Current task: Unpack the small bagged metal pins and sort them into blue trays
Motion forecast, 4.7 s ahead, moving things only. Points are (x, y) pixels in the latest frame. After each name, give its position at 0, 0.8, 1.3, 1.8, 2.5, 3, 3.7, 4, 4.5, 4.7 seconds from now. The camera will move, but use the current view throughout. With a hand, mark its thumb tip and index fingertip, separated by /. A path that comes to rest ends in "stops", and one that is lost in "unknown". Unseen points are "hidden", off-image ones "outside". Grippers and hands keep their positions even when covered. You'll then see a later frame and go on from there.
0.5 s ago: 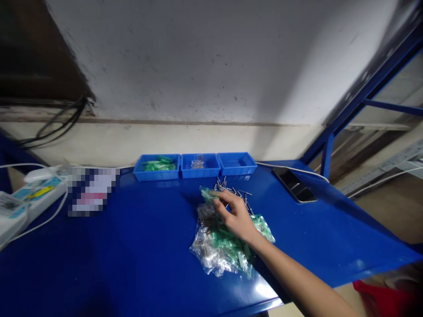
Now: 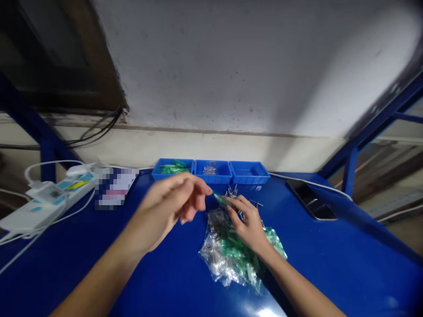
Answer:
small green plastic bag of pins: (221, 201) (211, 209) (216, 202) (213, 211) (204, 208) (214, 209) (210, 214) (213, 208) (207, 210) (210, 212)
right hand: (231, 207)/(221, 198) (218, 214)/(216, 202) (227, 212)/(228, 214) (222, 209)/(219, 222) (222, 220)/(213, 213) (223, 214)/(218, 211) (219, 214)/(217, 226) (222, 211)/(220, 221) (222, 219)/(213, 217) (219, 213)/(218, 228)

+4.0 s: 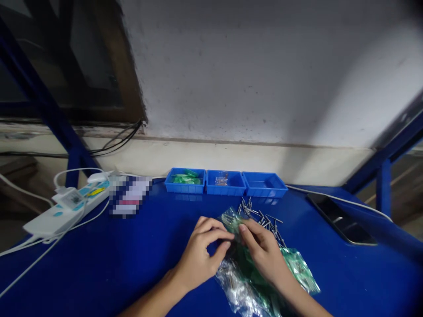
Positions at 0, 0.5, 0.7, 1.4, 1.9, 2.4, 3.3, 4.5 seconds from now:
small green plastic bag of pins: (231, 222) (224, 224) (228, 225) (176, 171) (193, 173) (191, 175) stops
small clear plastic bag of pins: hidden hidden hidden hidden hidden (230, 228) (235, 222) (235, 220)
left hand: (227, 240)/(235, 239) (217, 223)/(219, 224) (228, 242)/(234, 244) (175, 169)/(178, 168) (189, 175)/(190, 173) (228, 231)/(226, 226) (228, 232)/(236, 234) (228, 228)/(230, 231)
right hand: (239, 225)/(236, 238) (237, 235)/(228, 231) (234, 227)/(233, 245) (244, 233)/(232, 220) (246, 220)/(240, 212) (245, 224)/(241, 214) (241, 222)/(239, 212) (241, 225)/(238, 224)

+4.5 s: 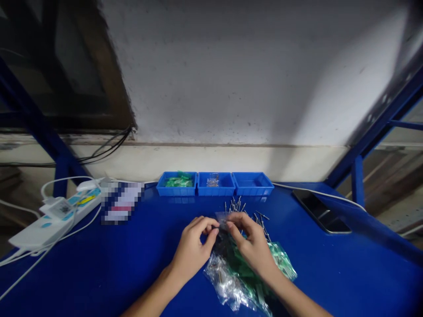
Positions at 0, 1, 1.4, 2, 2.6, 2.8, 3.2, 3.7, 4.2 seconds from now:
small clear plastic bag of pins: (223, 220) (234, 168) (212, 181) hidden hidden hidden hidden hidden hidden
small clear plastic bag of pins: hidden hidden hidden (210, 219) (211, 224) (209, 214) (210, 212) (246, 183) (215, 182)
left hand: (216, 228)/(219, 230) (214, 233)/(216, 224) (209, 227)/(213, 230) (204, 225)/(205, 223) (204, 221)/(208, 229) (203, 223)/(211, 223) (205, 218)/(208, 215) (214, 229)/(215, 217) (204, 225)/(207, 226)
right hand: (228, 224)/(226, 223) (242, 187)/(238, 179) (219, 211)/(217, 206) (215, 223)/(214, 215) (212, 220)/(211, 221) (217, 217)/(214, 217) (218, 217)/(212, 219) (252, 185)/(250, 184) (226, 199)/(226, 193)

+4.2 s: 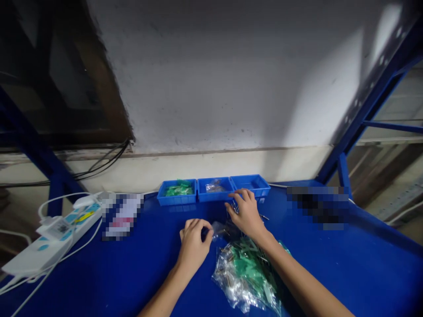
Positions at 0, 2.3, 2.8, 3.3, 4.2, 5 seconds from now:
small clear plastic bag of pins: hidden (222, 217) (223, 217) (220, 216) (237, 187) (214, 187)
small clear plastic bag of pins: hidden (215, 235) (215, 235) (215, 235) hidden (210, 224)
right hand: (226, 202)/(226, 196) (225, 212)/(230, 214) (225, 212)/(230, 214) (225, 217)/(226, 218) (243, 189)/(241, 189) (215, 219)/(213, 221)

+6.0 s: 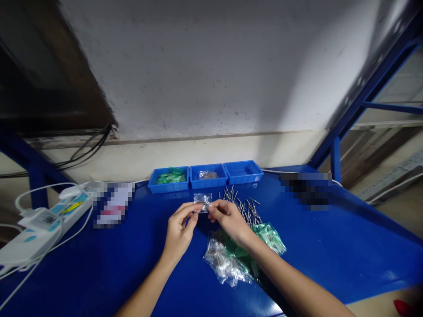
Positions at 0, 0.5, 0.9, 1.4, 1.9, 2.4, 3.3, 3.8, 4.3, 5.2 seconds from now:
small clear plastic bag of pins: (203, 203) (202, 212) (232, 162) (208, 175) hidden hidden hidden hidden hidden hidden
small clear plastic bag of pins: hidden hidden hidden (220, 213) (212, 209) (211, 206) (209, 175) hidden hidden hidden
small green plastic bag of pins: hidden hidden hidden hidden hidden hidden hidden (219, 220) (210, 206) (210, 214)
left hand: (198, 212)/(203, 209) (200, 209)/(199, 206) (209, 221)/(209, 212) (212, 226)/(215, 222) (204, 213)/(207, 210) (202, 215)/(205, 215) (221, 236)/(223, 233) (212, 221)/(218, 214) (198, 206)/(202, 205) (199, 207)/(208, 213)
right hand: (208, 205)/(209, 211) (207, 210)/(206, 216) (235, 173)/(232, 172) (222, 215)/(215, 201) (222, 213)/(215, 217) (213, 211)/(209, 211) (258, 265)/(250, 221) (222, 241)/(217, 207) (214, 205)/(218, 206) (222, 213)/(220, 213)

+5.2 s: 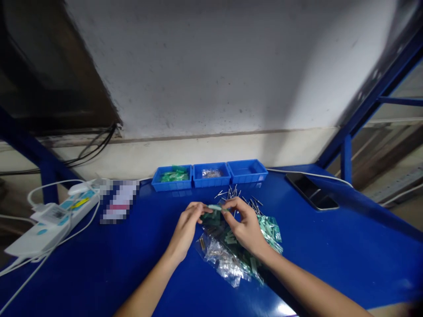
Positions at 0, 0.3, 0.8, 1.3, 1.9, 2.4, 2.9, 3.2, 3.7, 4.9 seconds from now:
small green plastic bag of pins: (213, 212) (212, 207) (214, 180) (173, 175) hidden hidden hidden hidden hidden hidden
left hand: (201, 205)/(211, 211) (207, 208)/(205, 205) (210, 215)/(211, 209) (207, 219)/(208, 214) (208, 215)/(208, 216) (209, 214)/(210, 206) (202, 208)/(204, 204) (208, 212)/(210, 211) (211, 214)/(213, 212) (206, 209)/(210, 208)
right hand: (224, 211)/(222, 212) (224, 215)/(216, 212) (218, 185)/(215, 186) (226, 196)/(221, 191) (227, 205)/(226, 207) (217, 208)/(216, 205) (219, 214)/(214, 205) (217, 207)/(215, 213) (217, 215)/(213, 215) (219, 220)/(214, 222)

